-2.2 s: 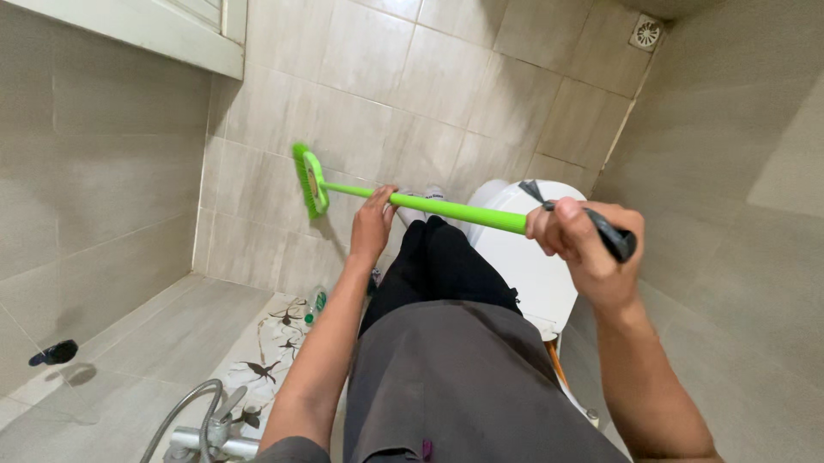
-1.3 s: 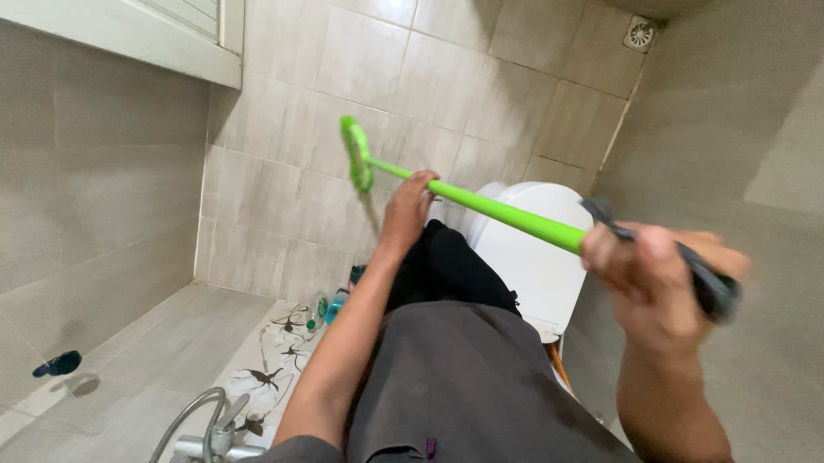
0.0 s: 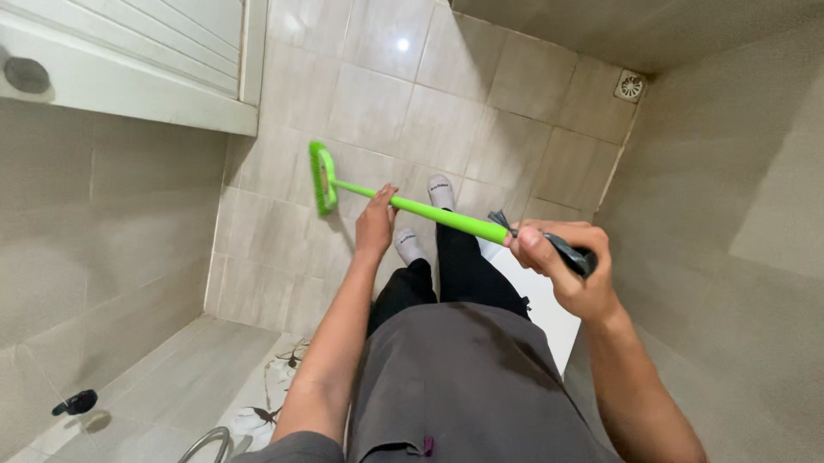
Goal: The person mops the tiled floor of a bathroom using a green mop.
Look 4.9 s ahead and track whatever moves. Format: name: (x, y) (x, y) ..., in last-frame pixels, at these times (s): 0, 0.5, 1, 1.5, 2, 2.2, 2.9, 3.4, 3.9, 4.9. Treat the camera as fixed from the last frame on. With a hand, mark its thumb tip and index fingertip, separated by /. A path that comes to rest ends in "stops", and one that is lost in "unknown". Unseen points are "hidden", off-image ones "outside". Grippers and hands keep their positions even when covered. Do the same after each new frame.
green long-handled mop: (418, 208) (520, 153) (446, 142) (543, 122) (419, 141) (475, 128) (444, 130) (542, 82) (405, 108) (446, 50)
left hand: (396, 209)/(397, 190) (505, 159)/(513, 149) (421, 159)/(422, 136) (519, 145)/(525, 127) (394, 157)/(392, 138) (448, 145)/(448, 124) (419, 150)/(414, 131) (517, 103)/(520, 90) (375, 129)/(379, 111) (410, 83)/(415, 54)
right hand: (529, 223)/(535, 265) (511, 212)/(574, 233) (568, 122)/(556, 151) (633, 131)/(674, 175) (525, 114)/(522, 145) (582, 110)/(598, 155) (571, 88)/(568, 134) (645, 65)/(650, 122) (507, 89)/(513, 126) (576, 14)/(572, 57)

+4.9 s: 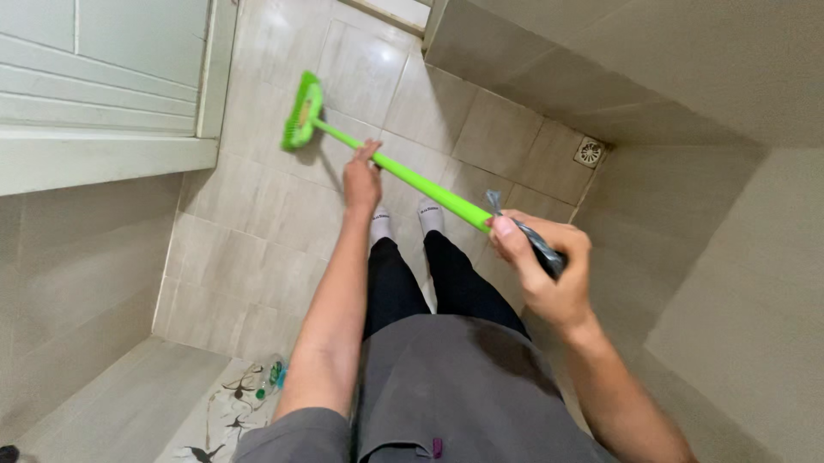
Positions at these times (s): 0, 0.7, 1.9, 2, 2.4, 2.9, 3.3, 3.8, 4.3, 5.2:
green long-handled mop: (399, 171) (443, 176) (349, 150) (369, 147) (452, 151) (361, 144) (497, 208) (407, 252) (484, 295) (419, 344)
left hand: (372, 167)/(378, 141) (411, 172)/(415, 154) (335, 157)/(328, 132) (356, 157)/(352, 131) (449, 161)/(450, 144) (344, 144)/(338, 122) (493, 194)/(490, 190) (384, 234)/(382, 214) (485, 247)/(477, 246) (432, 286)/(428, 275)
right hand: (501, 221)/(499, 250) (609, 226)/(590, 260) (423, 175)/(426, 194) (439, 171)/(440, 197) (496, 183)/(525, 237) (433, 175)/(439, 209) (507, 308)/(547, 345) (504, 330)/(496, 339) (504, 456)/outside outside

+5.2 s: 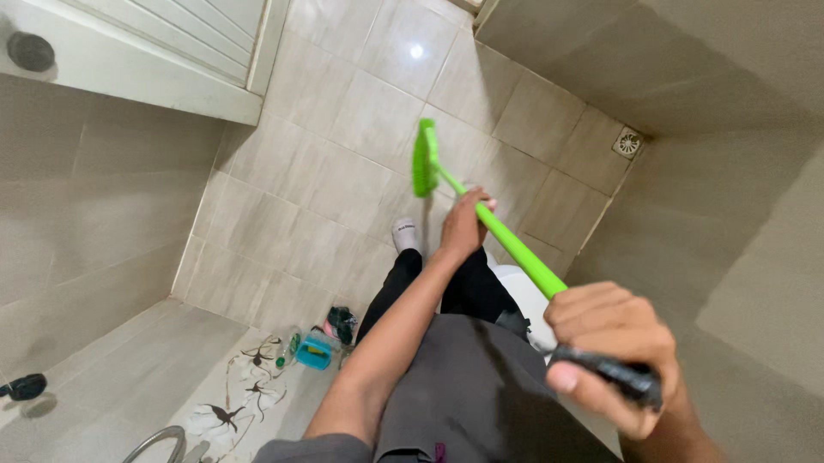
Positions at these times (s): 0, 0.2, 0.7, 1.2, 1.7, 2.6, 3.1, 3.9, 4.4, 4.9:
green long-handled mop: (497, 228) (493, 244) (413, 222) (482, 237) (388, 238) (384, 230) (426, 253) (370, 264) (432, 278) (375, 276)
left hand: (491, 204)/(486, 195) (516, 219)/(501, 217) (404, 203)/(402, 212) (500, 208)/(484, 210) (377, 217)/(372, 224) (384, 220)/(379, 207) (446, 211)/(444, 215) (375, 232)/(372, 242) (462, 239)/(444, 245) (376, 245)/(368, 257)
right hand: (556, 363)/(602, 373) (457, 394)/(502, 387) (530, 240)/(534, 284) (453, 377)/(518, 398) (500, 266)/(505, 305) (478, 275)/(475, 295) (378, 403)/(422, 422) (420, 332)/(438, 364) (378, 422)/(425, 448) (434, 323)/(431, 341)

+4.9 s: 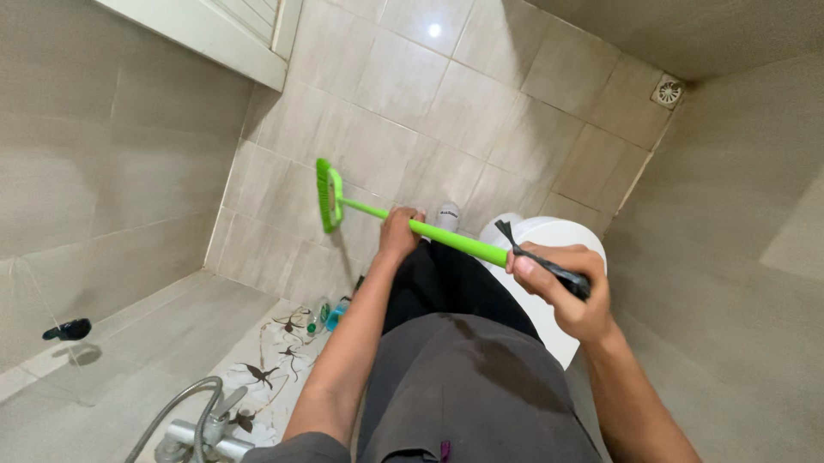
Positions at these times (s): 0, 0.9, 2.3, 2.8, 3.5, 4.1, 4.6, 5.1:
green long-handled mop: (435, 234) (391, 246) (505, 244) (431, 240) (555, 216) (576, 197) (557, 178) (530, 192)
left hand: (425, 211)/(415, 224) (385, 222)/(377, 239) (506, 215)/(489, 225) (412, 237)/(410, 217) (520, 217)/(523, 200) (552, 192)/(558, 174) (518, 184)/(520, 169) (509, 187)/(501, 180)
right hand: (525, 261)/(518, 282) (453, 282)/(472, 297) (576, 327)/(605, 353) (531, 254)/(543, 282) (776, 312)/(761, 343) (595, 273)/(628, 294) (763, 221)/(764, 267) (596, 277)/(635, 302)

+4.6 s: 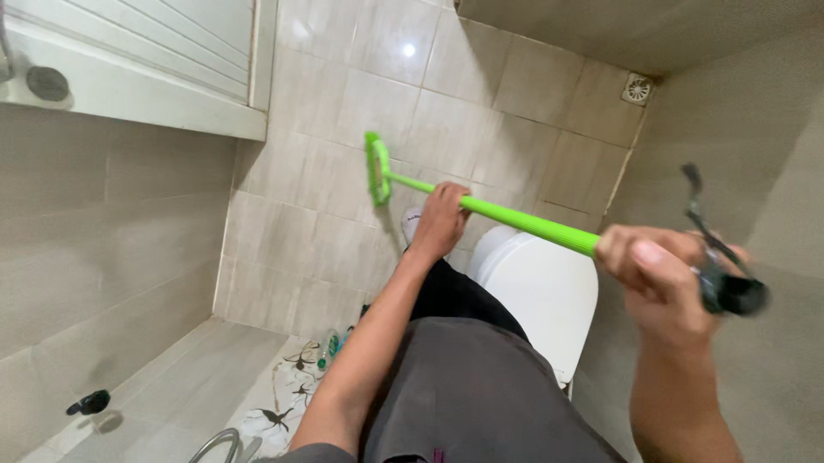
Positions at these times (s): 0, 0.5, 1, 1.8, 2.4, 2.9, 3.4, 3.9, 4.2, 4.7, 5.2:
green long-handled mop: (487, 210) (463, 228) (502, 213) (510, 203) (423, 214) (520, 145) (413, 183) (421, 170) (341, 220) (347, 279) (386, 271)
left hand: (468, 208)/(466, 194) (461, 212)/(452, 206) (494, 206)/(485, 197) (527, 190)/(513, 186) (410, 203)/(401, 214) (523, 134)/(506, 147) (402, 180)/(399, 188) (445, 149)/(429, 165) (352, 218)/(346, 212) (361, 252)/(364, 251) (404, 247)/(398, 246)
right hand: (649, 253)/(664, 294) (496, 332)/(536, 352) (644, 312)/(666, 343) (476, 316)/(513, 328) (511, 224)/(532, 248) (551, 178)/(584, 199) (492, 144)/(522, 179) (413, 255)/(486, 246) (428, 210)/(462, 247) (338, 336)/(385, 348) (443, 393)/(478, 395)

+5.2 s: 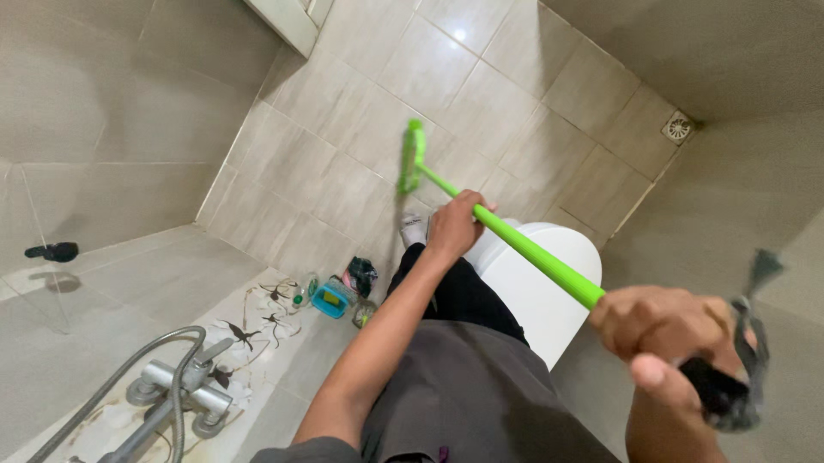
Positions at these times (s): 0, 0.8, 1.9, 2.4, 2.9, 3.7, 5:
green long-handled mop: (500, 228) (555, 237) (579, 261) (476, 249) (552, 258) (500, 254) (604, 259)
left hand: (489, 215)/(481, 212) (557, 213)/(536, 218) (569, 239)/(544, 238) (459, 223)/(450, 233) (546, 229)/(531, 233) (495, 223)/(489, 230) (596, 238)/(580, 235)
right hand: (633, 356)/(650, 370) (576, 385)/(632, 400) (675, 450)/(661, 446) (609, 310)/(586, 337) outside/(691, 459) (582, 355)/(603, 402) (582, 367)/(623, 393)

